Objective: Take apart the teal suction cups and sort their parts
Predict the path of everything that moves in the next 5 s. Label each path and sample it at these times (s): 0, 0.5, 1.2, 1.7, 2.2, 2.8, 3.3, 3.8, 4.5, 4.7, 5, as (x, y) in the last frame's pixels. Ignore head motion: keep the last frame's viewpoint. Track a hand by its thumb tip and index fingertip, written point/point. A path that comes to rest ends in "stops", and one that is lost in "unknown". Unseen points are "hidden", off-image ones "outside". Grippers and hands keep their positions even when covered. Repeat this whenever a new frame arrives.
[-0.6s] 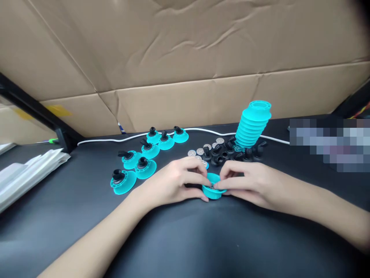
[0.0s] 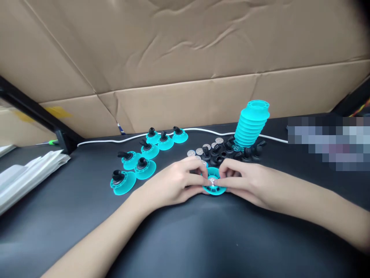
teal suction cup: (214, 182) (215, 182) (220, 166) (229, 144) (258, 101) (253, 108) (258, 105) stops
teal suction cup: (180, 137) (180, 137) (180, 137) (180, 137) (180, 137) (180, 137) (180, 136) (180, 143) (194, 162) (207, 184) (205, 185)
black knob with lever: (177, 130) (177, 130) (177, 130) (177, 130) (177, 130) (176, 130) (176, 130) (177, 137) (190, 151) (201, 174) (205, 177)
small round metal disc: (213, 184) (214, 184) (213, 185) (213, 188) (191, 165) (189, 164) (189, 164) (189, 164) hidden hidden hidden
left hand: (209, 190)/(216, 188) (210, 190)/(219, 189) (211, 165)/(214, 170) (214, 192)/(219, 190) (192, 174)/(195, 177) (183, 153)/(186, 142) (184, 154)/(185, 141) (181, 150)/(184, 140) (184, 152)/(193, 145) (200, 175)/(206, 172) (206, 194)/(213, 174)
right hand: (225, 187)/(217, 190) (227, 188)/(215, 192) (228, 177)/(213, 162) (239, 151)/(224, 133) (263, 105)/(258, 90) (257, 111)/(248, 100) (259, 123)/(260, 97) (228, 176)/(213, 170) (229, 175)/(216, 171) stops

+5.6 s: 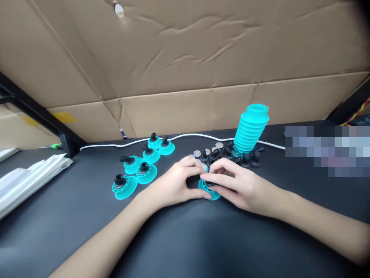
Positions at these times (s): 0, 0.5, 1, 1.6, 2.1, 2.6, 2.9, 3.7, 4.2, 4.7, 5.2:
teal suction cup: (210, 189) (210, 191) (212, 199) (210, 198) (211, 193) (212, 190) stops
black knob with lever: (210, 181) (211, 185) (213, 195) (210, 190) (212, 185) (213, 181) (213, 183) (212, 180) stops
left hand: (212, 199)/(211, 183) (214, 201)/(215, 184) (216, 211)/(212, 193) (211, 210)/(214, 192) (212, 206)/(213, 187) (214, 202)/(216, 183) (215, 201)/(212, 186) (213, 200)/(213, 182) stops
right hand: (217, 189)/(200, 181) (217, 188)/(206, 190) (218, 196)/(209, 200) (222, 197)/(209, 202) (219, 187)/(209, 182) (213, 185)/(207, 176) (216, 187)/(204, 181) (214, 184)/(219, 179) (214, 183)/(206, 175) (218, 185)/(204, 184) (218, 182)/(210, 179)

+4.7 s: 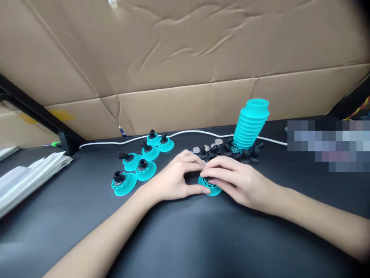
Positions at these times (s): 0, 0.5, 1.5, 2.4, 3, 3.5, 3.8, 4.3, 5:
black knob with lever: (210, 177) (211, 175) (211, 175) (211, 173) (211, 175) (212, 177) (212, 174) (220, 166) (218, 163)
right hand: (215, 181)/(202, 180) (216, 178)/(208, 175) (212, 184)/(202, 170) (215, 183)/(204, 169) (215, 185)/(201, 170) (216, 185)/(201, 174) (219, 180)/(206, 169) (222, 171)/(217, 167) (223, 167)/(215, 161)

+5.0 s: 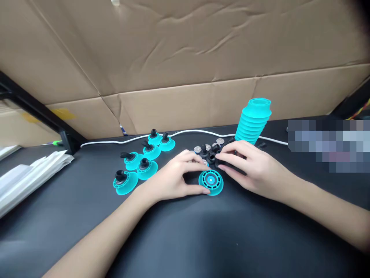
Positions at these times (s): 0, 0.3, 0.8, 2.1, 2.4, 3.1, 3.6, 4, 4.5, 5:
teal suction cup: (211, 182) (210, 176) (210, 181) (212, 178) (213, 177) (222, 162) (239, 127) (259, 100) (256, 105) (258, 105)
small round metal disc: hidden hidden (210, 183) (211, 178) (211, 178) (213, 182) (206, 170) (203, 165) (199, 170) (199, 170)
left hand: (209, 194)/(213, 173) (206, 186)/(217, 170) (200, 183)/(209, 187) (205, 181)/(215, 183) (205, 180)/(213, 184) (210, 161)/(214, 167) (214, 183)/(218, 184) (204, 173)/(209, 175) (183, 152)/(184, 142) (179, 155)/(176, 139)
right hand: (225, 167)/(217, 161) (224, 171)/(217, 167) (224, 190)/(213, 191) (222, 190)/(210, 185) (221, 190)/(211, 186) (225, 171)/(215, 156) (245, 135)/(239, 113) (261, 106)/(255, 91) (259, 108)/(249, 96) (260, 108)/(251, 96)

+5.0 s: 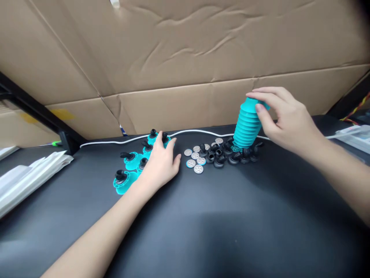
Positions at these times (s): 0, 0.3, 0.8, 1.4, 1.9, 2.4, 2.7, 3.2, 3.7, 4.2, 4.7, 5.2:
teal suction cup: (168, 143) (172, 147) (179, 147) (205, 180) (203, 176) (208, 181) (208, 182) (208, 183) (208, 183) (209, 186) (210, 184) (210, 180)
black knob with lever: (165, 137) (167, 140) (177, 137) (206, 172) (204, 167) (210, 173) (211, 174) (210, 175) (210, 175) (211, 177) (211, 174) (210, 172)
left hand: (179, 155)/(176, 139) (178, 154)/(176, 141) (182, 148)/(186, 145) (204, 186)/(211, 166) (204, 184)/(206, 167) (209, 192)/(211, 173) (210, 193)/(211, 174) (210, 195)/(211, 176) (209, 196)/(209, 175) (210, 198)/(211, 177) (212, 196)/(211, 175) (213, 191)/(208, 177)
right hand: (257, 108)/(248, 96) (255, 112)/(254, 89) (240, 148)/(231, 143) (231, 166)/(219, 164) (223, 170)/(212, 160) (210, 179)/(210, 173) (211, 179)/(209, 174) (211, 179)/(208, 175) (211, 177)/(205, 171) (212, 178)/(207, 173) (210, 180)/(210, 171) (213, 178)/(200, 173)

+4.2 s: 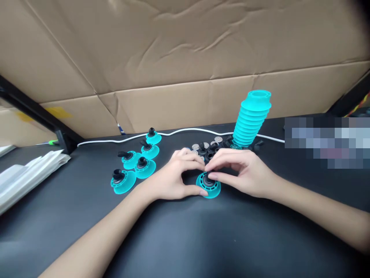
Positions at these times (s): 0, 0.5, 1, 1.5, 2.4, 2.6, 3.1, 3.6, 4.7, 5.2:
teal suction cup: (208, 186) (209, 184) (209, 180) (206, 178) stops
black knob with lever: (209, 178) (210, 174) (209, 173) (208, 169) (207, 171) (207, 172) (205, 171) (204, 167) stops
left hand: (209, 198)/(210, 176) (211, 196)/(210, 174) (212, 191)/(207, 176) (208, 189)/(208, 169) (210, 189)/(207, 171) (210, 189)/(206, 173) (209, 189)/(205, 172) (209, 190)/(205, 171) (209, 187)/(208, 167) (209, 188)/(207, 168)
right hand: (211, 178)/(206, 173) (209, 180)/(208, 171) (212, 178)/(199, 173) (213, 169)/(208, 165) (210, 175)/(200, 168) (212, 175)/(202, 177) (213, 172)/(205, 170) (204, 169)/(200, 163) (210, 175)/(198, 164) (210, 174)/(202, 153)

